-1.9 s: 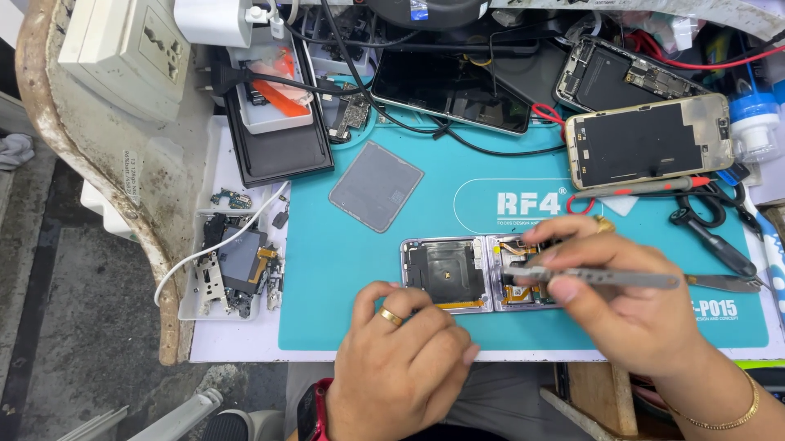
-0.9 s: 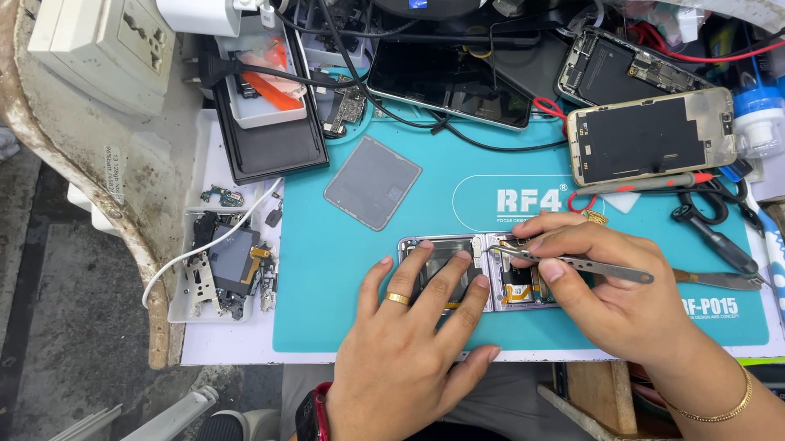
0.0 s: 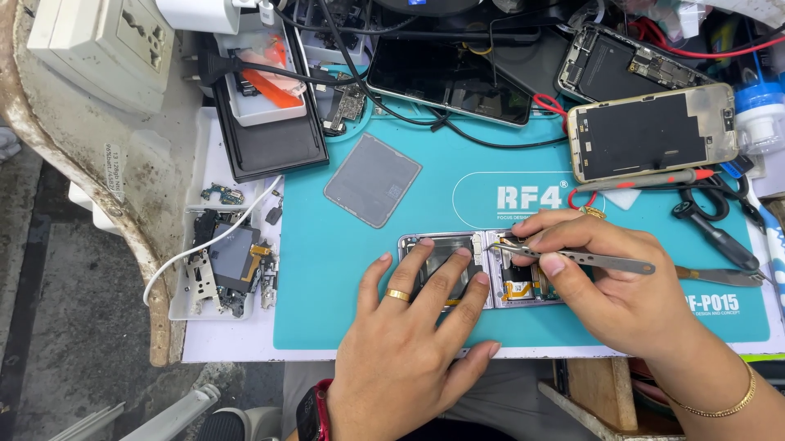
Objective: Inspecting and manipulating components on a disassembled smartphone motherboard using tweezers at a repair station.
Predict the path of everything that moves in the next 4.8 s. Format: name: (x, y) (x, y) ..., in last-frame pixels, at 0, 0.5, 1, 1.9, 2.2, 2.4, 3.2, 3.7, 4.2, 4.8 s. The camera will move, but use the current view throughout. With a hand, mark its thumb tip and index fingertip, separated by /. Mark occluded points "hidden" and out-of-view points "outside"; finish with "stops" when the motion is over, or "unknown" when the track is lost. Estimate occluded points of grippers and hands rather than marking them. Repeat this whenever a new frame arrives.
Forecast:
metal curved tweezers: (573, 257) (573, 257) (572, 257) (573, 257) (574, 258) (574, 257) (576, 269) stops
right hand: (548, 255)/(534, 252) (548, 255)/(533, 249) (548, 255)/(533, 249) (548, 255)/(536, 249) (549, 258)/(535, 254) (548, 257)/(535, 253) (549, 269)/(540, 277) (548, 274)/(535, 277) stops

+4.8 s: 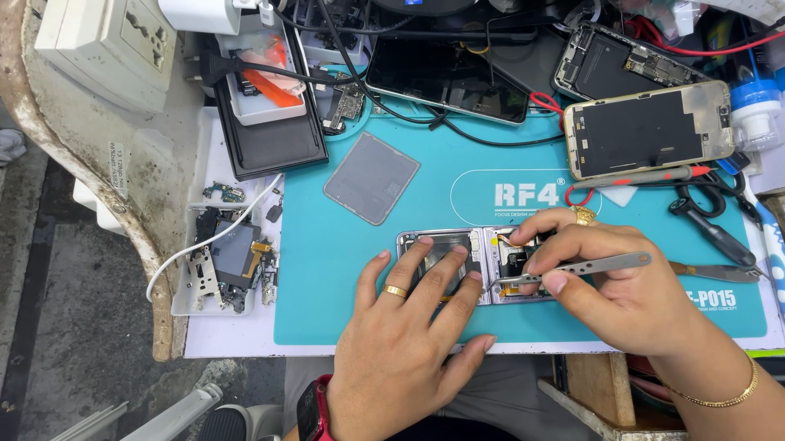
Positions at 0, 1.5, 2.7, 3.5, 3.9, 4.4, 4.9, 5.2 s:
metal curved tweezers: (570, 269) (575, 277) (590, 244) (566, 261) stops
opened lilac flip phone: (485, 266) (485, 266) (490, 276) (484, 285) stops
left hand: (494, 336)/(475, 281) (452, 330)/(444, 337) (479, 320)/(479, 235) (476, 323)/(463, 249) stops
right hand: (547, 271)/(533, 276) (549, 281)/(537, 286) (575, 239)/(544, 230) (546, 259)/(520, 255) (545, 262)/(518, 265) (547, 258)/(522, 258) (547, 258)/(520, 251) (548, 258)/(521, 251)

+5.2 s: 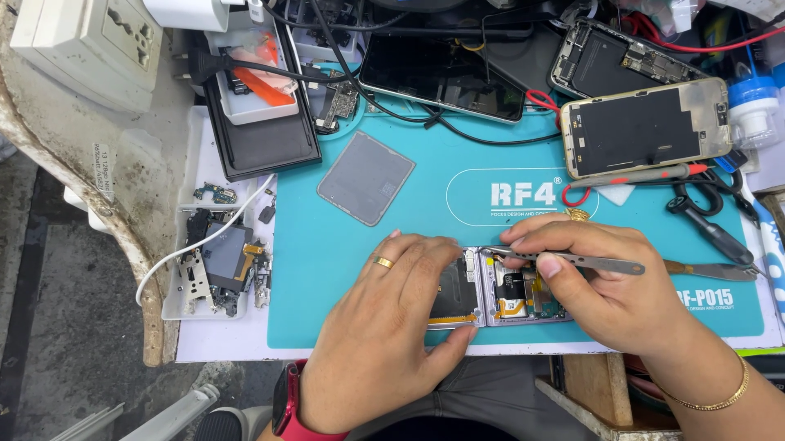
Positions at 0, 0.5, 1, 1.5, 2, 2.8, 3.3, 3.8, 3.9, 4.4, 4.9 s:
metal curved tweezers: (564, 260) (564, 261) (565, 261) (567, 261) (580, 249) (572, 255) (570, 251) (570, 245) (571, 244) (570, 246) (589, 235)
left hand: (473, 324)/(459, 252) (472, 326)/(459, 252) (472, 325)/(459, 254) (475, 326)/(461, 250) (456, 325)/(421, 342) (472, 334)/(464, 309) stops
right hand: (544, 259)/(517, 252) (543, 261)/(518, 253) (545, 261)/(519, 253) (552, 257)/(523, 254) (562, 245)/(537, 241) (549, 253)/(529, 251) (551, 247)/(528, 250) (552, 244)/(532, 245) (554, 241)/(533, 242) (550, 245)/(532, 245) (569, 228)/(551, 227)

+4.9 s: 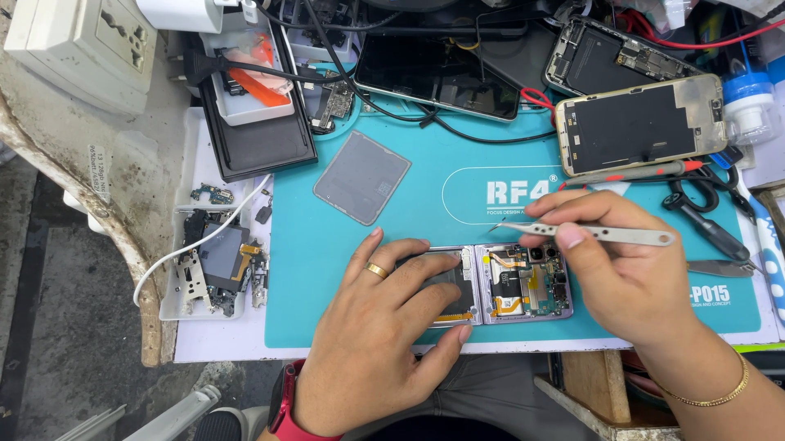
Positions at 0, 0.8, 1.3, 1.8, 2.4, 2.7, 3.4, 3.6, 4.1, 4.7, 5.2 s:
metal curved tweezers: (584, 233) (558, 265) (558, 263) (560, 263) (557, 261) (577, 248) (575, 254) (568, 276) (590, 243) (561, 275) (558, 279)
left hand: (468, 327)/(457, 303) (450, 302)/(452, 277) (449, 302)/(451, 280) (449, 302)/(451, 277) (452, 300)/(454, 254) (485, 327)/(473, 248) (453, 330)/(449, 327) (469, 312)/(461, 242) (482, 362)/(480, 289) (438, 330)/(448, 293) (447, 329)/(465, 300)
right hand: (564, 227)/(546, 226) (535, 262)/(517, 254) (536, 259)/(516, 256) (537, 262)/(515, 269) (534, 258)/(516, 255) (561, 243)/(539, 243) (551, 251)/(533, 248) (541, 272)/(526, 283) (571, 238)/(552, 242) (536, 272)/(518, 281) (534, 275)/(518, 283)

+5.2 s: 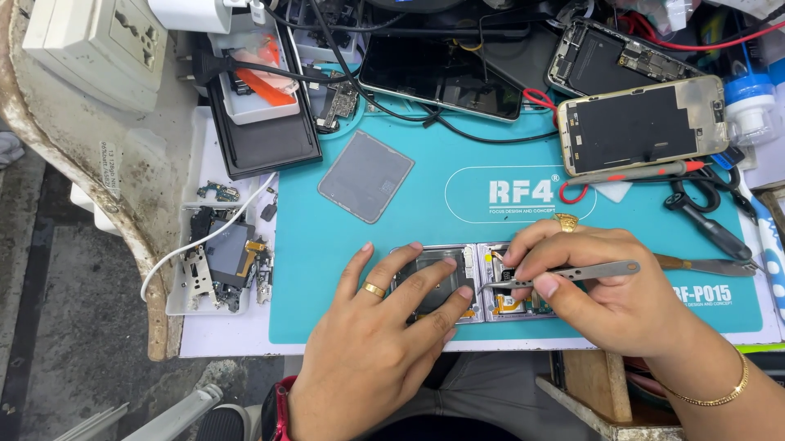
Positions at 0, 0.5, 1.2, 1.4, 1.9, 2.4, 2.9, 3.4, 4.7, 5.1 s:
metal curved tweezers: (561, 277) (561, 277) (561, 265) (563, 271) (562, 270) (562, 271) (580, 259) (563, 272) (563, 278) (585, 249)
left hand: (450, 326)/(468, 296) (452, 324)/(469, 294) (452, 324)/(470, 294) (452, 324)/(470, 294) (452, 324)/(470, 294) (452, 324)/(470, 294) (466, 361)/(481, 338) (450, 360)/(441, 358) (456, 343)/(460, 310) (475, 350)/(486, 292)
right hand: (537, 272)/(520, 281) (538, 275)/(522, 283) (540, 260)/(523, 269) (539, 269)/(521, 277) (538, 266)/(519, 275) (537, 268)/(520, 276) (555, 256)/(540, 265) (539, 270)/(521, 282) (541, 276)/(520, 287) (563, 245)/(546, 250)

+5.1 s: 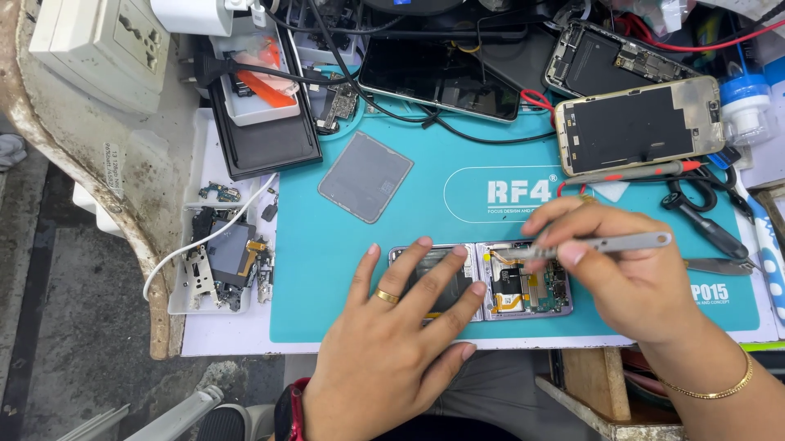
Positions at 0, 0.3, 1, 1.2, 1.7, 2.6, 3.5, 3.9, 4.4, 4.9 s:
metal curved tweezers: (581, 246) (559, 257) (535, 261) (544, 258) (531, 258) (520, 255) (495, 251) (495, 250) (499, 252) (522, 248)
left hand: (473, 347)/(484, 289) (438, 333)/(419, 346) (388, 292)/(379, 272) (383, 294)/(376, 271) (385, 292)/(376, 264) (358, 281)/(347, 235) (359, 280)/(353, 239) (360, 279)/(355, 239) (359, 280)/(351, 242) (373, 362)/(355, 318)
right hand: (560, 243)/(543, 248) (540, 254)/(519, 245) (517, 261)/(492, 251) (526, 255)/(503, 250) (511, 257)/(487, 250) (503, 256)/(477, 249) (477, 253)/(450, 249) (478, 255)/(451, 248) (482, 257)/(455, 248) (474, 353)/(498, 264)

